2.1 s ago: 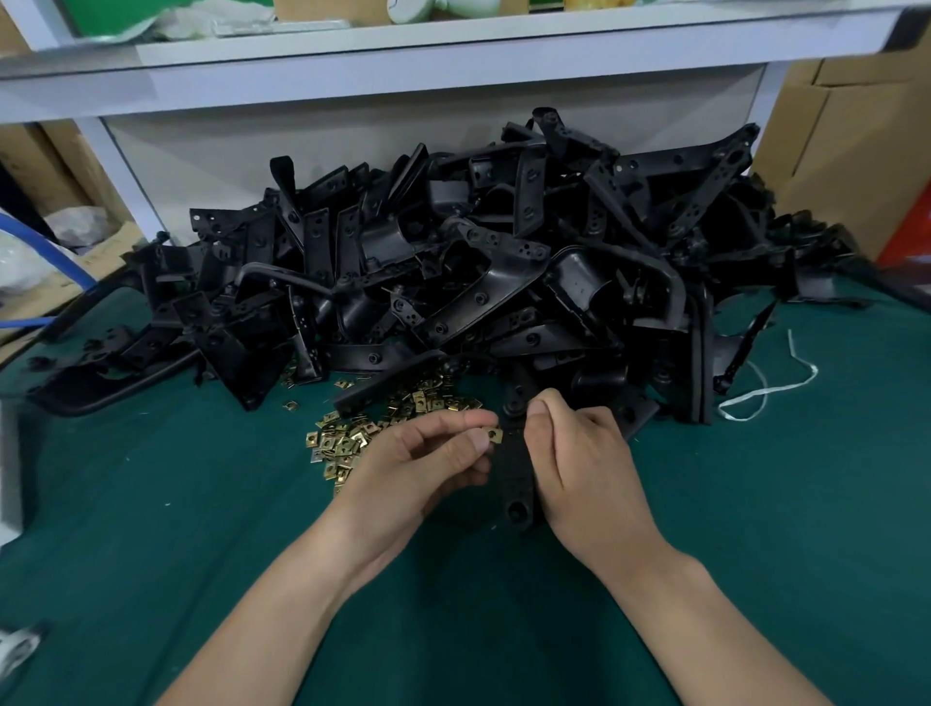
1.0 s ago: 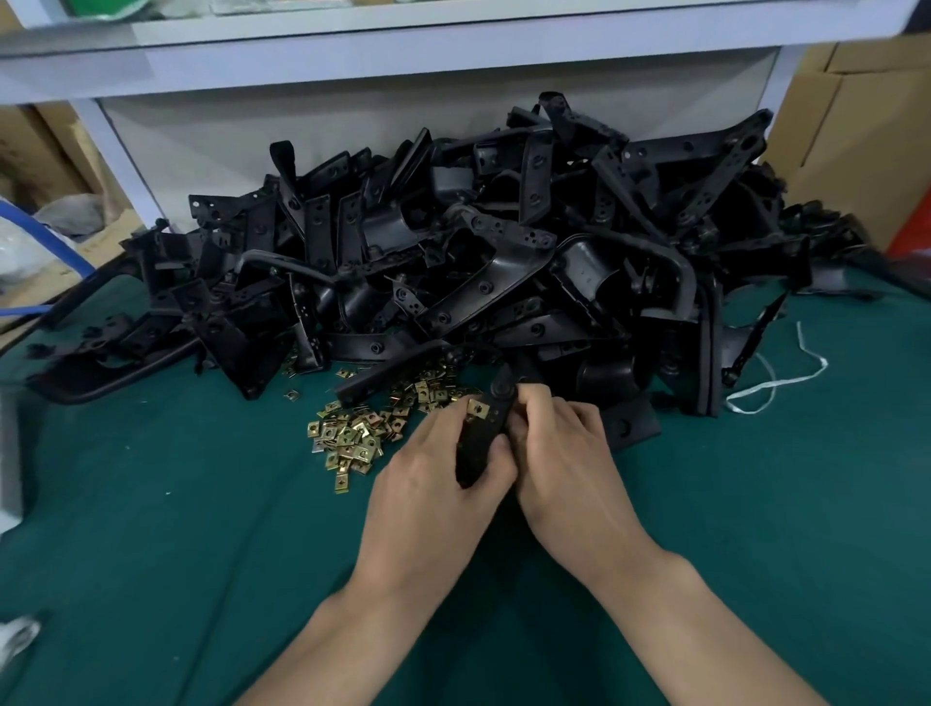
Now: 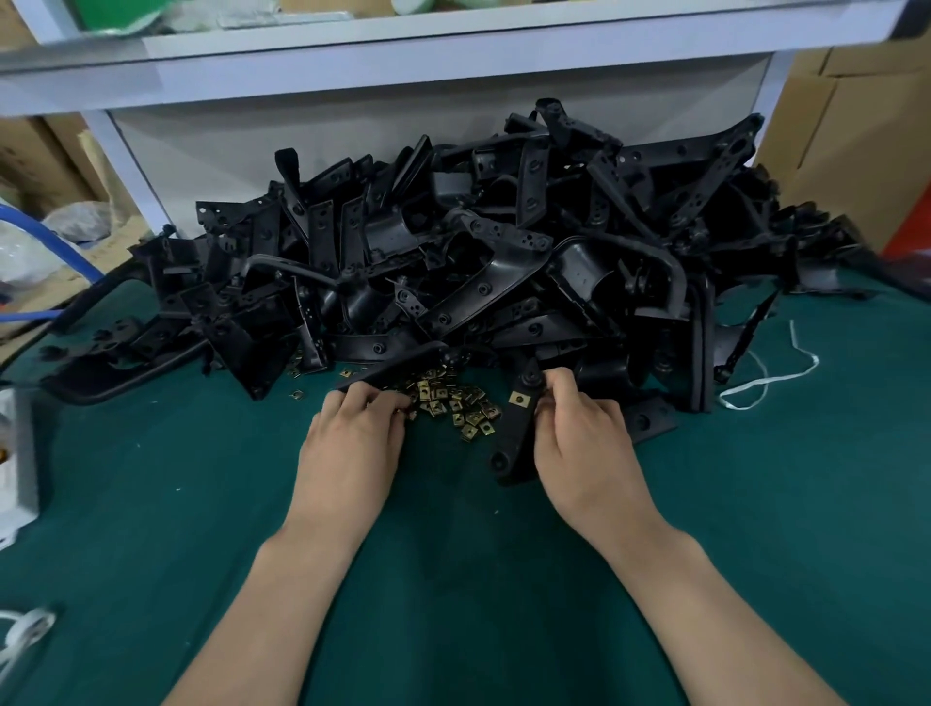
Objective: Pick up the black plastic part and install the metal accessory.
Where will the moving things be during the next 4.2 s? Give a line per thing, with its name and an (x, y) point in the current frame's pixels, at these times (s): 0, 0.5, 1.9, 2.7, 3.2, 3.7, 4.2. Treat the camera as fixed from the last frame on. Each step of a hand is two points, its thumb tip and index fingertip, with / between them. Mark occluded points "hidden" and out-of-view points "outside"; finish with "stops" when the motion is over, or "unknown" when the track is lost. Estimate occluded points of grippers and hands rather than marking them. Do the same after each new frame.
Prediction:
black plastic bracket: (521, 415) (519, 417) (532, 425) (533, 423) (534, 423) (549, 414) (546, 416)
brass clip nut: (519, 399) (519, 398) (526, 403) (532, 405) (532, 406) (549, 393) (548, 396)
brass clip nut: hidden hidden hidden (462, 382) (459, 387) (518, 427) (520, 435)
left hand: (397, 414)/(401, 402) (400, 387)/(430, 364) (407, 381)/(418, 374) (450, 391)/(461, 367) (443, 384)/(477, 395) (501, 434)/(518, 412) (510, 443)/(525, 414)
right hand: (547, 402)/(530, 385) (547, 400)/(526, 383) (518, 402)/(511, 380) (557, 383)/(541, 362) (561, 377)/(542, 365) (587, 357)/(562, 355) (585, 354)/(574, 422)

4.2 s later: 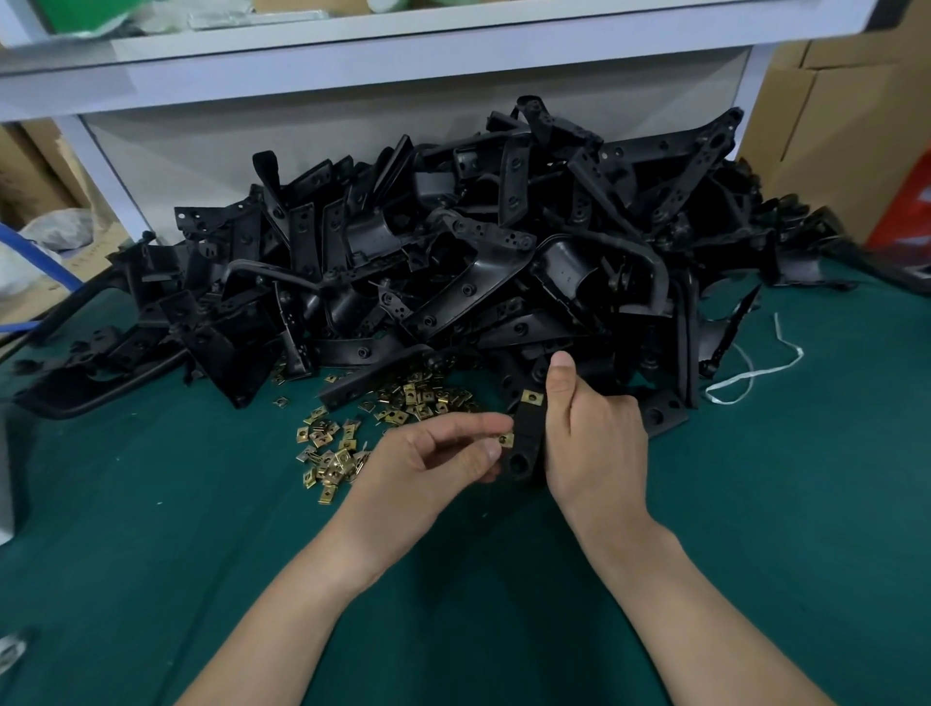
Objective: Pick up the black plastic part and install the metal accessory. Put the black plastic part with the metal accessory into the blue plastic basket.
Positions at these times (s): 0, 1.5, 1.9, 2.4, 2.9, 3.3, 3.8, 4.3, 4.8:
black plastic bracket: (531, 418) (519, 409) (488, 383) (491, 387) (490, 390) (628, 414) hidden hidden hidden
brass clip nut: (532, 397) (527, 389) (498, 364) (508, 372) (507, 374) (642, 379) hidden hidden hidden
brass clip nut: (505, 438) (506, 429) (454, 389) (461, 390) (461, 394) (583, 408) hidden hidden hidden
left hand: (494, 447)/(510, 417) (521, 446)/(502, 423) (456, 408)/(449, 371) (465, 414)/(455, 374) (466, 415)/(454, 382) (599, 445)/(601, 406) outside outside (436, 468)/(374, 406)
right hand: (569, 353)/(559, 423) (560, 361)/(540, 404) (484, 393)/(497, 319) (513, 392)/(492, 360) (513, 396)/(490, 363) (670, 366)/(660, 315) unknown

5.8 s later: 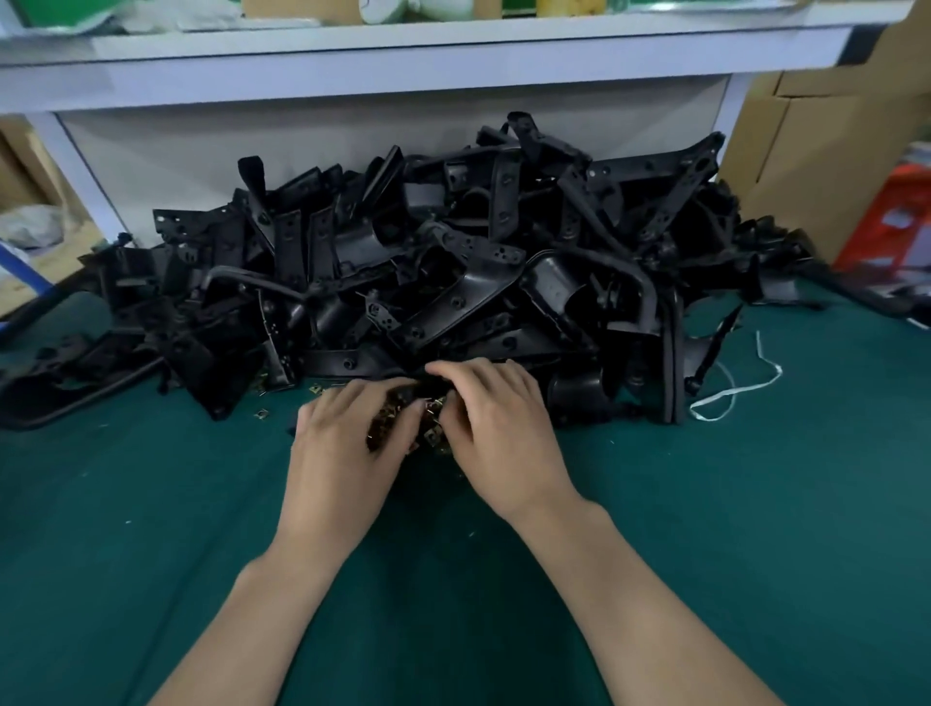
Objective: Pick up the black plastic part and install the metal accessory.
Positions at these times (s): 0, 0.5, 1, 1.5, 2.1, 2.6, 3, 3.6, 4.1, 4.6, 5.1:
black plastic bracket: (415, 387) (333, 338) (406, 375) (438, 379) (411, 389) (516, 353) (484, 393) (470, 421) stops
brass clip nut: hidden hidden hidden hidden hidden hidden hidden hidden (399, 402) (404, 400) (360, 391)
left hand: (418, 409)/(418, 387) (293, 341)/(310, 348) (328, 351)/(362, 345) (344, 349)/(397, 337) (330, 360)/(374, 350) (457, 515)/(442, 426) (412, 456)/(402, 443) (363, 388)/(387, 400) (395, 411)/(410, 386) (397, 405)/(414, 388) (374, 396)/(381, 387)
right hand: (451, 398)/(436, 364) (439, 363)/(454, 303) (403, 382)/(384, 361) (443, 363)/(407, 360) (402, 420)/(410, 349) (541, 342)/(516, 297) (453, 420)/(467, 344) (476, 441)/(481, 360) (458, 449)/(456, 358) stops

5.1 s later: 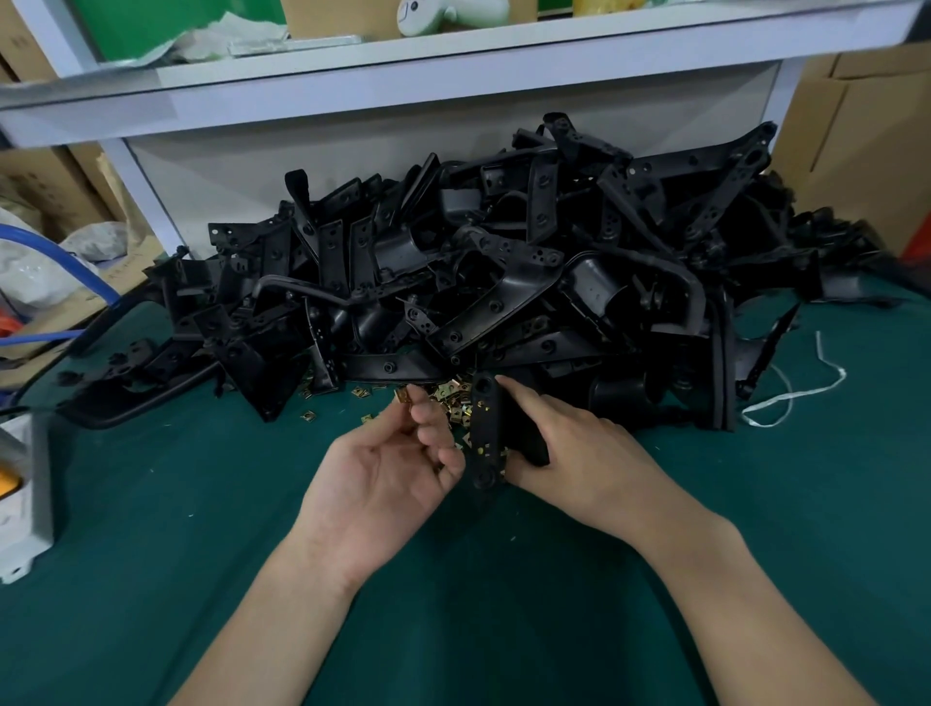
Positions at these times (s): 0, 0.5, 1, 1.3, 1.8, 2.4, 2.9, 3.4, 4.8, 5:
black plastic bracket: (505, 425) (504, 425) (498, 428) (493, 428) (490, 430) (489, 429) (493, 428) (496, 402) (547, 433) (548, 432)
brass clip nut: (403, 395) (400, 386) (443, 405) (450, 410) (448, 414) (453, 415) (458, 415) (469, 396) (540, 343) (538, 345)
left hand: (417, 400)/(424, 391) (398, 379)/(405, 391) (431, 401)/(441, 407) (435, 407)/(450, 411) (432, 408)/(444, 418) (445, 413)/(454, 420) (454, 411)/(459, 416) (486, 413)/(468, 407) (444, 437)/(434, 426) (442, 434)/(431, 429)
right hand: (498, 454)/(493, 367) (499, 454)/(494, 365) (492, 456)/(486, 365) (494, 456)/(486, 363) (496, 457)/(481, 363) (496, 452)/(481, 359) (494, 451)/(479, 363) (498, 434)/(496, 343) (531, 381)/(468, 376) (532, 382)/(465, 376)

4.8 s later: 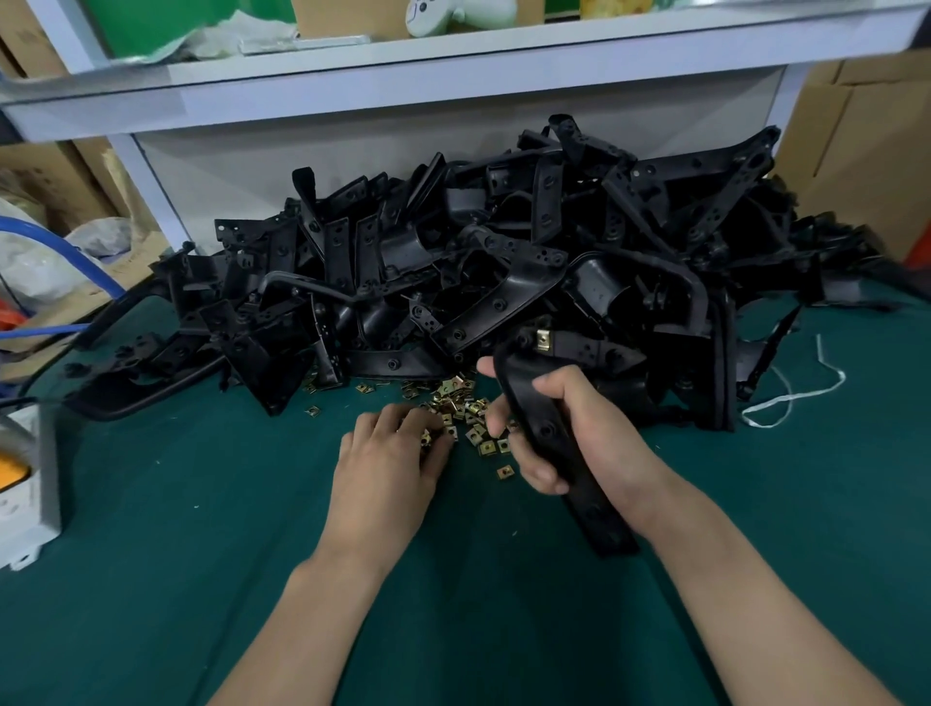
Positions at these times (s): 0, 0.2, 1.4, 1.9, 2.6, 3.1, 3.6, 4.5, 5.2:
black plastic bracket: (550, 429) (551, 428) (525, 391) (525, 392) (526, 392) (521, 390) (515, 390) (507, 384) (498, 385)
brass clip nut: (544, 341) (542, 342) (516, 355) (515, 356) (516, 356) (511, 357) (503, 361) (496, 361) (483, 365)
brass clip nut: hidden hidden (434, 387) (431, 387) (383, 384) (470, 410) stops
left hand: (447, 433)/(437, 422) (446, 430)/(435, 425) (420, 395)/(442, 375) (418, 386)/(447, 390) (409, 391)/(405, 378) (458, 392)/(479, 418) (464, 391)/(485, 421) (516, 421)/(482, 396) (498, 420)/(478, 415)
right hand: (534, 378)/(472, 373) (535, 379)/(469, 372) (508, 402)/(532, 335) (508, 403)/(531, 341) (509, 406)/(532, 341) (517, 404)/(542, 331) (514, 406)/(537, 329) (515, 399)/(536, 326) (504, 412)/(527, 335)

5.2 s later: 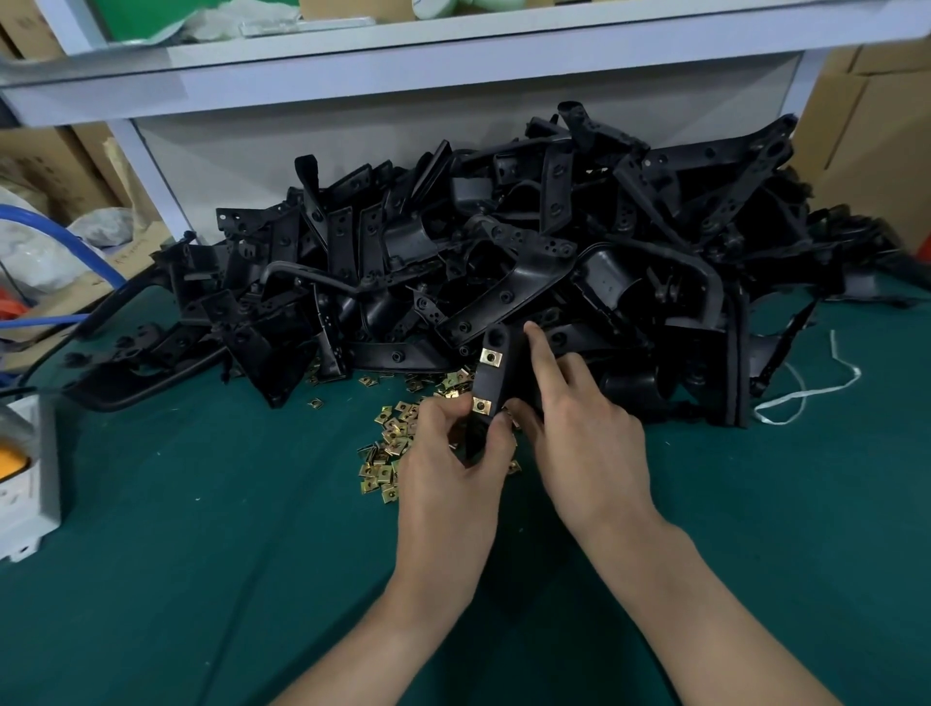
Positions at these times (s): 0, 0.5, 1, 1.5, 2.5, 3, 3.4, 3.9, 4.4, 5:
black plastic bracket: (505, 378) (509, 390) (495, 425) (518, 457) (477, 414) (501, 407) (498, 410) (519, 380) (535, 386) (541, 417)
brass clip nut: (490, 358) (500, 356) (495, 364) (478, 382) (463, 383) (481, 384) (476, 394) (510, 349) (551, 327) (548, 333)
brass clip nut: (482, 406) (491, 407) (542, 369) (529, 385) (465, 436) (484, 435) (479, 443) (504, 402) (592, 339) (587, 342)
left hand: (506, 415)/(484, 409) (447, 385)/(488, 380) (448, 380)/(468, 353) (439, 373)/(474, 362) (433, 371)/(463, 358) (472, 382)/(488, 393) (472, 390)/(486, 404) (481, 395)/(515, 414) (444, 368)/(479, 390) (422, 363)/(466, 384)
right hand: (510, 406)/(535, 328) (501, 408)/(529, 326) (486, 414)/(470, 480) (480, 406)/(428, 468) (468, 438)/(468, 361) (507, 431)/(510, 346) (503, 434)/(505, 349) (510, 404)/(522, 332) (543, 343)/(502, 393) (532, 343)/(477, 379)

